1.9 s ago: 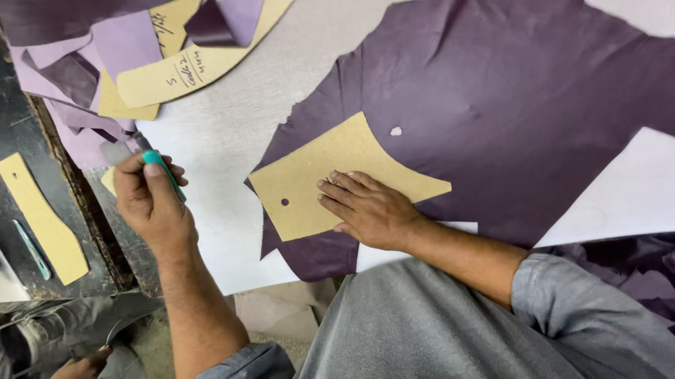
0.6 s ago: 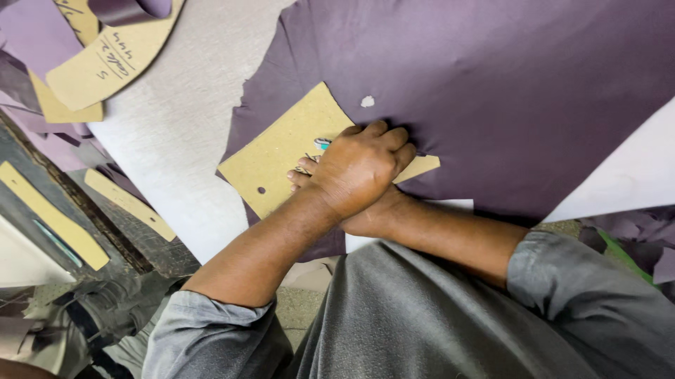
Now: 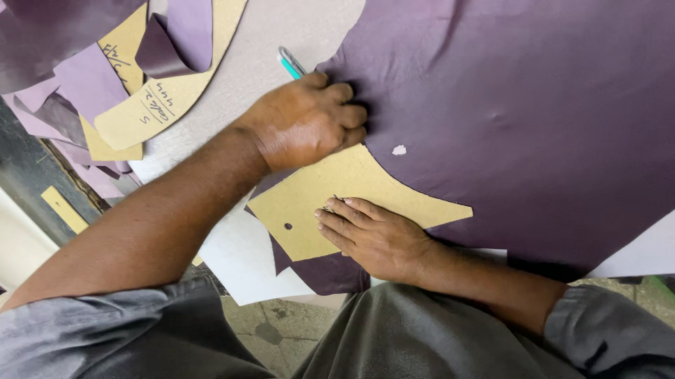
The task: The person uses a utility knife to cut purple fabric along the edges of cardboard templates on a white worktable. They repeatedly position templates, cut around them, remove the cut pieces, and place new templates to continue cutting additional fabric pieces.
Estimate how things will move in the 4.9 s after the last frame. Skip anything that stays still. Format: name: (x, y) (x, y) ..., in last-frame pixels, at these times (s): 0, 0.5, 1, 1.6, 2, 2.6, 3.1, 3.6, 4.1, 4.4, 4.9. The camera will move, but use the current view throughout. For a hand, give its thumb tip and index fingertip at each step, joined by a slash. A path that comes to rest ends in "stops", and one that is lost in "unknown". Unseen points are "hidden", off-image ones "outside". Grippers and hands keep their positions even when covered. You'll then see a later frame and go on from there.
teal utility knife: (292, 67) hidden hidden (262, 212) (263, 199) hidden hidden hidden (312, 264) (386, 268) (467, 221)
left hand: (333, 137)/(349, 131) (340, 144)/(339, 138) (236, 217)/(236, 214) (268, 224)/(253, 206) (266, 207)/(253, 191) (308, 280)/(302, 255) (277, 290)/(283, 282) (302, 226)/(296, 209) (315, 271)/(309, 255) (390, 269)/(380, 252) (473, 223)/(455, 200)
right hand: (344, 249)/(322, 222) (347, 250)/(325, 218) (352, 242)/(331, 209) (310, 249)/(268, 207) (310, 254)/(266, 206) (313, 246)/(269, 201) (311, 248)/(275, 203) (361, 216)/(345, 188) (397, 177)/(356, 165) (401, 177)/(333, 167) (436, 171)/(339, 165)

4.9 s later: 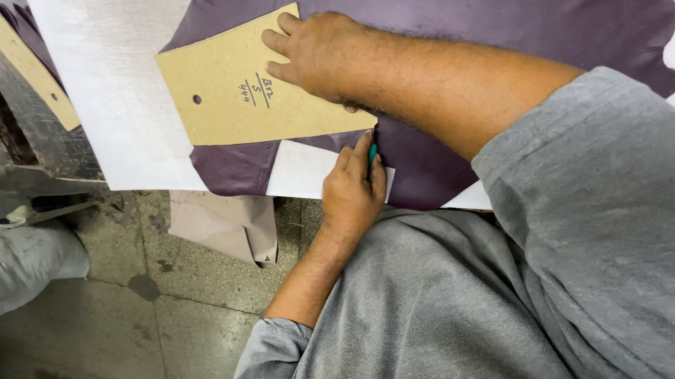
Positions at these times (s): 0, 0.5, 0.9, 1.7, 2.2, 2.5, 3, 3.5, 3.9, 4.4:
teal utility knife: (372, 154) (373, 146) (336, 148) (263, 153) (115, 162) (197, 171) (90, 89) (108, 156) (191, 137) (152, 91)
small purple fabric offcut: hidden hidden hidden hidden (248, 168) (250, 168) (152, 91) (158, 127) (202, 203) hidden
left hand: (377, 158)/(368, 131) (376, 152)/(368, 125) (364, 162)/(367, 138) (326, 149)/(334, 127) (173, 160)/(186, 142) (210, 171)/(202, 154) (101, 81)/(90, 78) (126, 171)/(141, 156) (206, 130)/(173, 88) (185, 81)/(190, 80)
right hand: (360, 104)/(271, 67) (361, 108)/(269, 66) (357, 108)/(266, 66) (345, 88)/(272, 67) (352, 93)/(282, 67) (352, 102)/(280, 66) (374, 102)/(304, 59) (365, 98)/(292, 55) (364, 104)/(314, 8) (354, 90)/(351, 35)

